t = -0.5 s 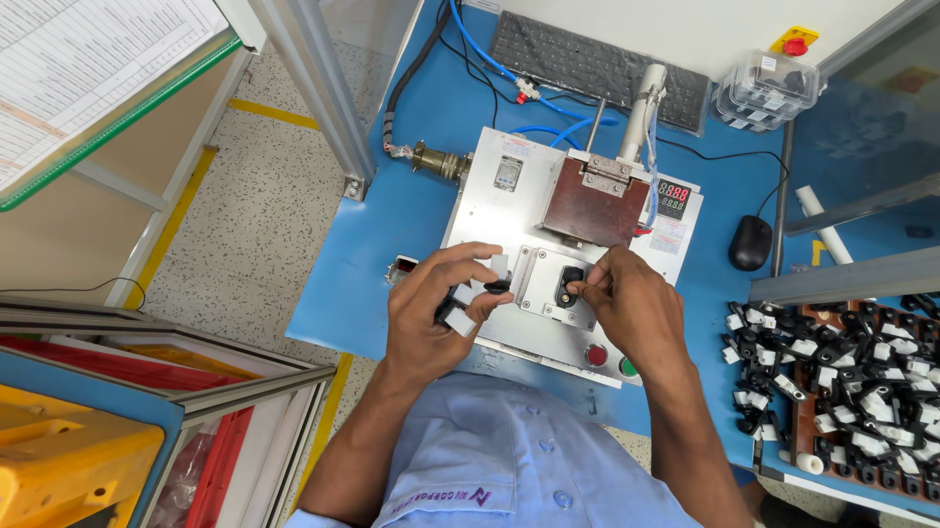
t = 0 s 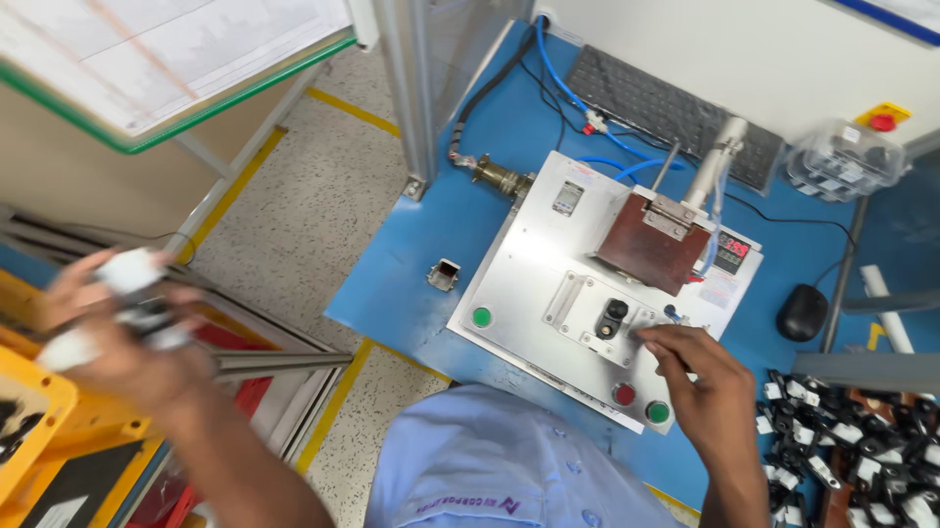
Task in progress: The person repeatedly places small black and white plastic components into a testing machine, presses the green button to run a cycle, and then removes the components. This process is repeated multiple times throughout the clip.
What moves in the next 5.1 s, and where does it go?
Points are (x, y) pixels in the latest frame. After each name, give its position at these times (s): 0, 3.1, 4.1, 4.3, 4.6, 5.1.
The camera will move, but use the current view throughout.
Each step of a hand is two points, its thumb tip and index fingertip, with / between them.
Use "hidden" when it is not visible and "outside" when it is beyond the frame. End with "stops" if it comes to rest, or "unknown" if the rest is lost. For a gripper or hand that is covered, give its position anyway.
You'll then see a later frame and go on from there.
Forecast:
left hand: (136, 258)/(153, 225) (590, 289)/(584, 258) (427, 295)/(418, 272) (435, 296)/(421, 267) (433, 296)/(425, 263) (568, 313)/(568, 278)
right hand: (656, 346)/(650, 332) outside (644, 393)/(630, 376) (655, 393)/(647, 375) (783, 377)/(804, 375) (896, 454)/(907, 443)

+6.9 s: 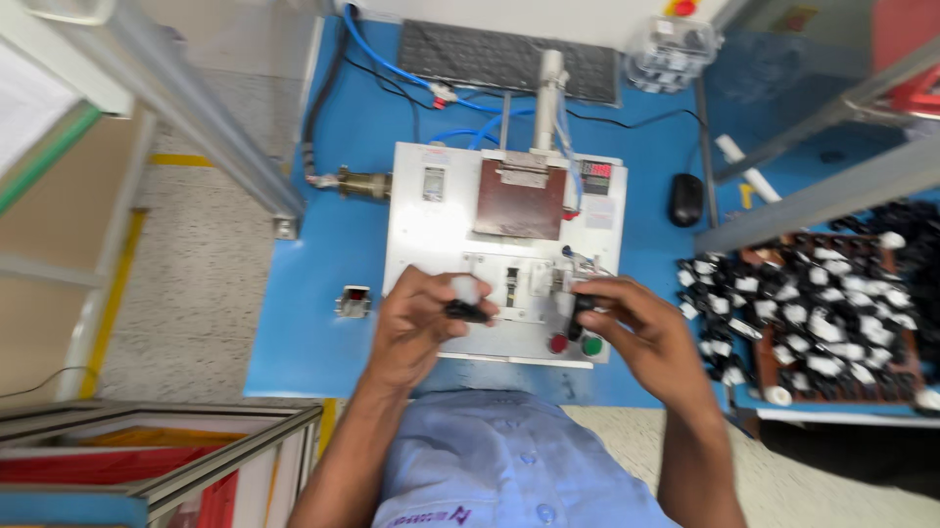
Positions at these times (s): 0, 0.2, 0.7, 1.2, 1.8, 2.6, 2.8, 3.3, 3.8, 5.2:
black and white plastic component: (466, 301) (411, 307) (339, 320) (318, 314) (345, 295) (362, 330) (360, 328) (421, 279) hidden (365, 328)
black and white plastic component: (580, 314) (536, 292) (514, 286) (504, 287) (515, 272) (509, 277) stops
left hand: (459, 317)/(454, 285) (408, 325)/(397, 301) (364, 323)/(355, 304) (331, 305)/(329, 284) (361, 302)/(358, 282) (402, 324)/(390, 306) (401, 326)/(389, 310) (464, 274)/(461, 254) (504, 262)/(506, 254) (398, 330)/(388, 313)
right hand: (583, 322)/(575, 290) (539, 295)/(533, 266) (513, 281)/(529, 259) (512, 282)/(525, 272) (534, 289)/(524, 273) (598, 332)/(587, 323) (597, 333)/(583, 325) (687, 275)/(715, 273) (686, 289)/(702, 280) (594, 334)/(593, 323)

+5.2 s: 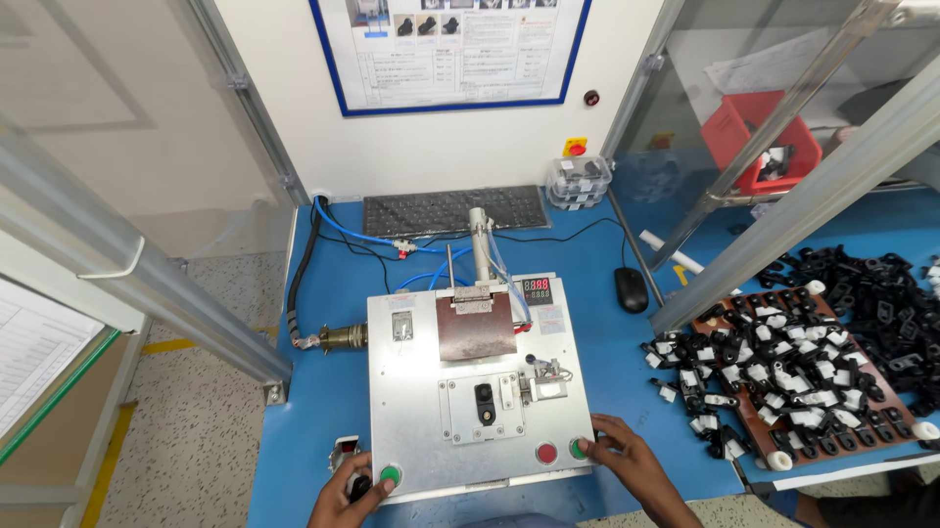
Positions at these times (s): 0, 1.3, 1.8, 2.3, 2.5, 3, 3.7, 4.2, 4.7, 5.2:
black and white plastic component: (358, 485) hidden (350, 457) (372, 455) (343, 465) hidden hidden hidden hidden hidden
black and white plastic component: (485, 403) (483, 401) (392, 419) (417, 415) (365, 424) (351, 490) hidden hidden hidden hidden
black and white plastic component: (607, 441) (531, 388) (486, 407) (493, 402) (490, 403) (474, 399) stops
black and white plastic component: hidden hidden hidden hidden hidden hidden hidden hidden (706, 372) (664, 396)
left hand: (391, 481)/(379, 463) (493, 410)/(473, 385) (395, 437)/(370, 410) (413, 436)/(389, 420) (340, 445)/(344, 411) (384, 483)/(370, 463) (359, 477)/(342, 462) (483, 399)/(475, 394) (478, 387)/(447, 363) (474, 386)/(459, 379)
right hand: (579, 441)/(579, 429) (536, 395)/(532, 366) (484, 404)/(485, 380) (491, 401)/(498, 392) (500, 420)/(481, 404) (587, 437)/(597, 405) (572, 445)/(568, 439) (676, 381)/(685, 366) (694, 382)/(708, 363) (651, 401)/(649, 384)

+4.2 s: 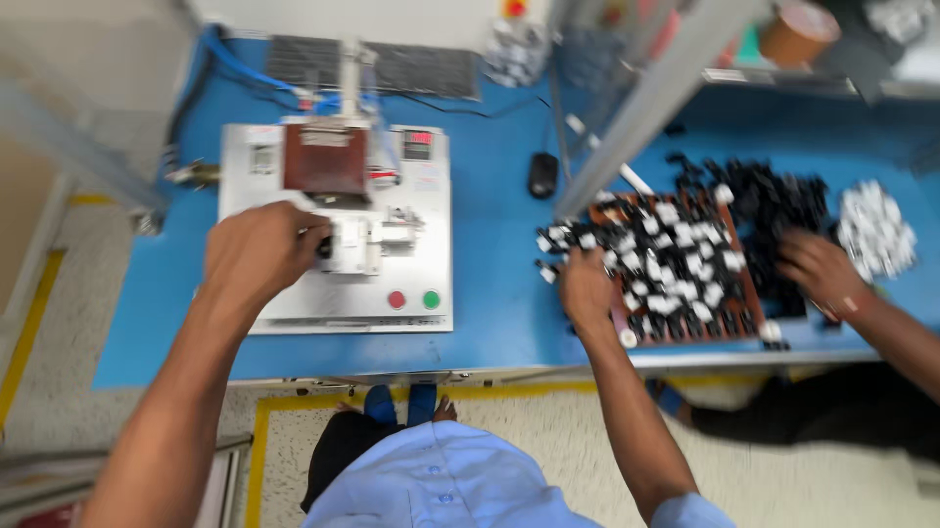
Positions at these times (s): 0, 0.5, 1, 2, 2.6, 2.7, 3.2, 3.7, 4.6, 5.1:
black and white plastic component: (323, 245) (323, 245) (323, 245) (323, 245) (323, 245) (323, 245) (323, 245) (323, 245) (340, 230) (205, 236)
black and white plastic component: hidden (585, 252) (535, 266) (473, 299) (472, 305) (477, 303) (475, 296) (463, 294) (391, 238) (349, 240)
left hand: (322, 230)/(319, 228) (331, 227)/(302, 199) (321, 221)/(308, 214) (305, 236)/(306, 236) (312, 217)/(304, 206) (305, 224)/(288, 213) (245, 291)/(229, 276) (239, 305)/(218, 289) (329, 237)/(314, 212) (174, 231)/(177, 212)
right hand: (564, 264)/(576, 252) (571, 261)/(589, 244) (518, 268)/(522, 254) (436, 292)/(455, 285) (440, 297)/(459, 293) (442, 295)/(458, 293) (438, 292)/(455, 282) (427, 303)/(445, 288) (382, 233)/(379, 204) (333, 231)/(334, 210)

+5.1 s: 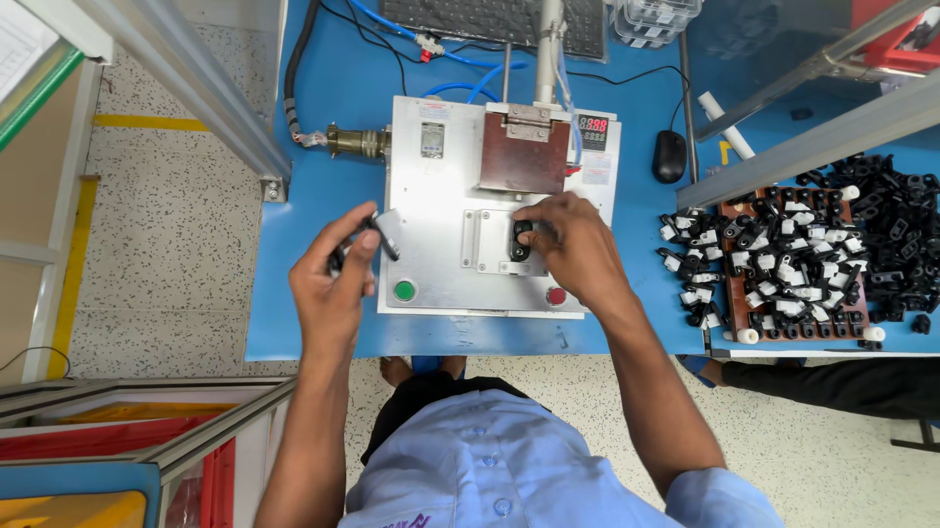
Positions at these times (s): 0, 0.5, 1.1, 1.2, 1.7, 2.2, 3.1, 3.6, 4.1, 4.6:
black and white plastic component: (383, 233) (404, 283) (410, 285) (403, 290) hidden hidden hidden hidden hidden hidden
black and white plastic component: hidden hidden hidden hidden hidden hidden hidden hidden (651, 270) (617, 270)
left hand: (381, 238)/(373, 212) (419, 303)/(389, 284) (394, 298)/(394, 267) (371, 294)/(392, 264) (38, 476)/(13, 471) unknown
right hand: (524, 238)/(525, 213) (520, 239)/(542, 228) (526, 239)/(545, 234) (527, 238)/(546, 233) (597, 257)/(614, 259) (604, 289)/(618, 266) (594, 287)/(577, 280) (663, 264)/(682, 248) (640, 278)/(658, 264) (611, 282)/(616, 263)

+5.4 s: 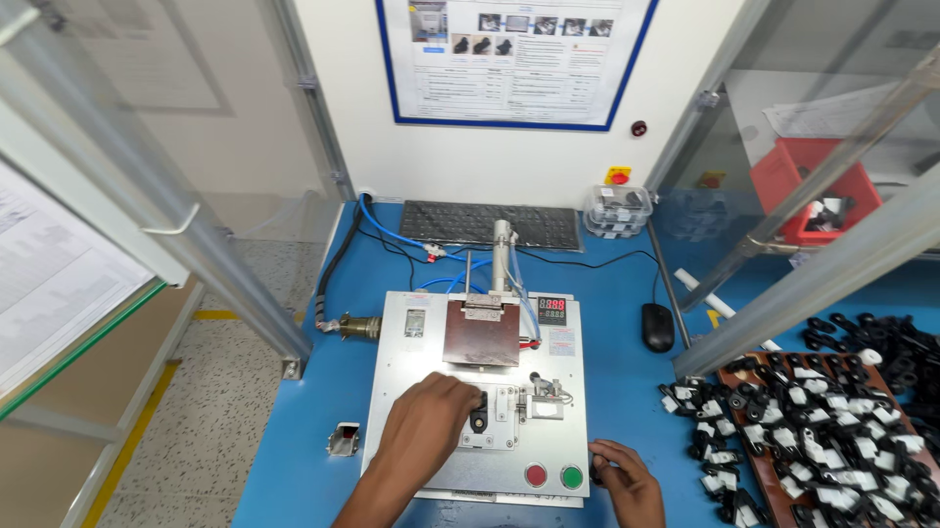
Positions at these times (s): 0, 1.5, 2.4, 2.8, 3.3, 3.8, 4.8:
black and white plastic component: (479, 412) (479, 412) (365, 385) (433, 417) (392, 420) (347, 471) (386, 425)
black and white plastic component: (599, 466) (642, 420) (483, 410) stops
left hand: (471, 408)/(466, 406) (390, 437)/(386, 409) (367, 406)/(348, 382) (430, 444)/(403, 414) (356, 414)/(383, 392) (384, 456)/(372, 428) (421, 407)/(430, 390)
right hand: (600, 459)/(593, 448) (643, 425)/(637, 397) (483, 408)/(501, 388) (491, 406)/(508, 398) (520, 452)/(496, 426) (578, 467)/(573, 450) (659, 439)/(671, 434)

